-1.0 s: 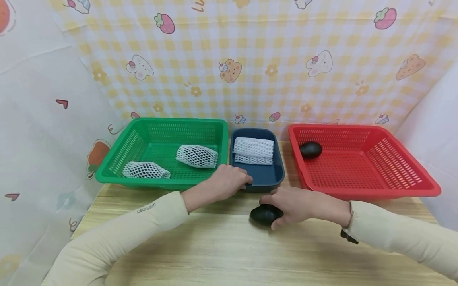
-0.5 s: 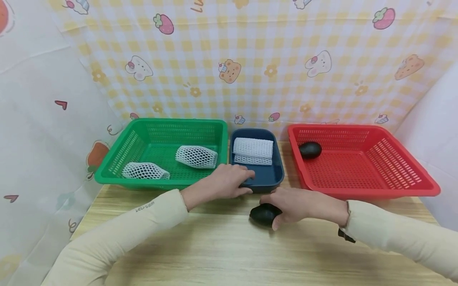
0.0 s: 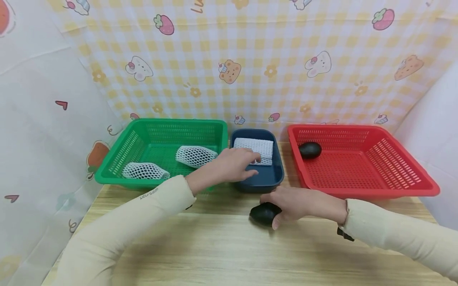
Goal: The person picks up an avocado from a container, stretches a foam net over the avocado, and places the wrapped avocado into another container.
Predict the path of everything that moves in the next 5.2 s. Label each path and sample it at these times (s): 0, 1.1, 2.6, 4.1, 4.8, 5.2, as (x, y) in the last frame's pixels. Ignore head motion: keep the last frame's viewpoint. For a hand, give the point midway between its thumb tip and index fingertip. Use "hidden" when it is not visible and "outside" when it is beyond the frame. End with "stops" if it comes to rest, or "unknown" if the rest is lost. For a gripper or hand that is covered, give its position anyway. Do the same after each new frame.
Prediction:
white foam net sleeve: (254, 147) hidden (267, 150) (239, 167) (232, 176) (232, 176)
left hand: (257, 170) (275, 147) (268, 146) (241, 167) (232, 175) (234, 175)

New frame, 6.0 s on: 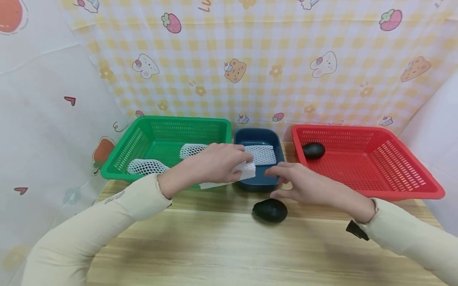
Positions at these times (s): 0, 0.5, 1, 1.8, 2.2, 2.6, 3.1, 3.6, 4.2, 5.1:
white foam net sleeve: (240, 173) (247, 168) (246, 173) (256, 162) (255, 157) (248, 160) (247, 169) (248, 165) (248, 168) (247, 172)
left hand: (244, 171) (256, 161) (258, 158) (232, 162) (234, 157) (219, 146) (221, 148) (227, 156) (226, 160) (223, 164)
right hand: (267, 189) (266, 180) (268, 179) (282, 167) (279, 165) (276, 183) (272, 201) (273, 182) (270, 207) (268, 213)

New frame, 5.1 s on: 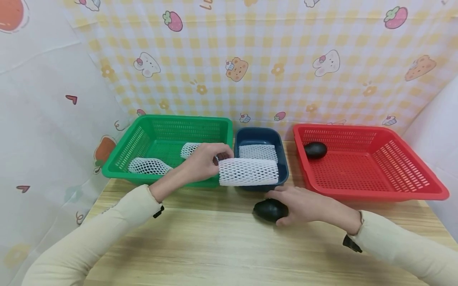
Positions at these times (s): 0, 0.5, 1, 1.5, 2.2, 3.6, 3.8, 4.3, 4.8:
dark avocado: (271, 210) (274, 207) (282, 193) (292, 178) (296, 170) (285, 171) stops
left hand: (225, 163) (224, 163) (225, 164) (226, 165) (226, 165) (226, 164) (227, 164) (229, 164) (244, 165)
right hand: (269, 213) (272, 211) (281, 198) (291, 184) (296, 176) (279, 174) (276, 174) stops

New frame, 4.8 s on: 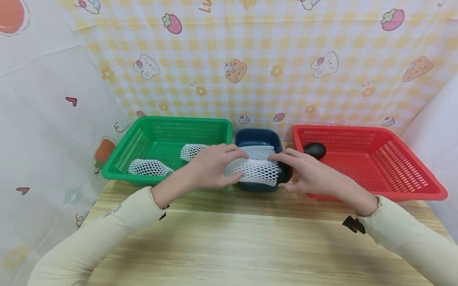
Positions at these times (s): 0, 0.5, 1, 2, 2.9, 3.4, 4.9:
dark avocado: (281, 172) (276, 172) (273, 171) (265, 168) (259, 168) (256, 167) (250, 167)
right hand: (273, 176) (269, 175) (269, 174) (270, 170) (267, 170) (267, 169) (263, 171)

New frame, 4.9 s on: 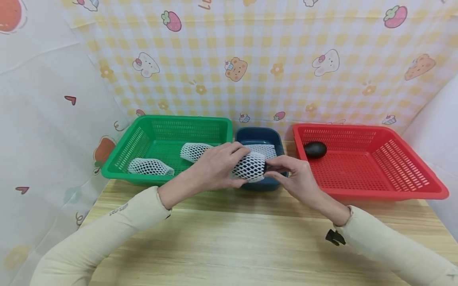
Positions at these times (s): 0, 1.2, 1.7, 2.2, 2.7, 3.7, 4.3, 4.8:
dark avocado: (250, 167) (238, 166) (232, 165) (222, 160) (203, 154) (185, 142) (187, 153) (195, 160)
white foam net sleeve: (248, 167) (240, 166) (234, 165) (224, 160) (206, 154) (188, 142) (190, 154) (197, 161)
left hand: (246, 168) (239, 168) (233, 166) (224, 162) (205, 155) (184, 144) (188, 155) (196, 160)
right hand: (264, 170) (270, 174) (291, 173) (302, 177) (306, 183) (307, 190) stops

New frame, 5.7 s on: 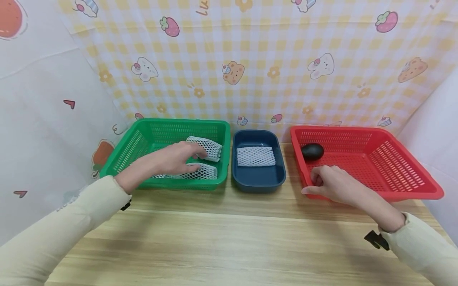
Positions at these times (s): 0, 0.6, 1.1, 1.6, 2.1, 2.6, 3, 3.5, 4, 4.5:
left hand: (201, 164) (232, 172) (249, 188) stops

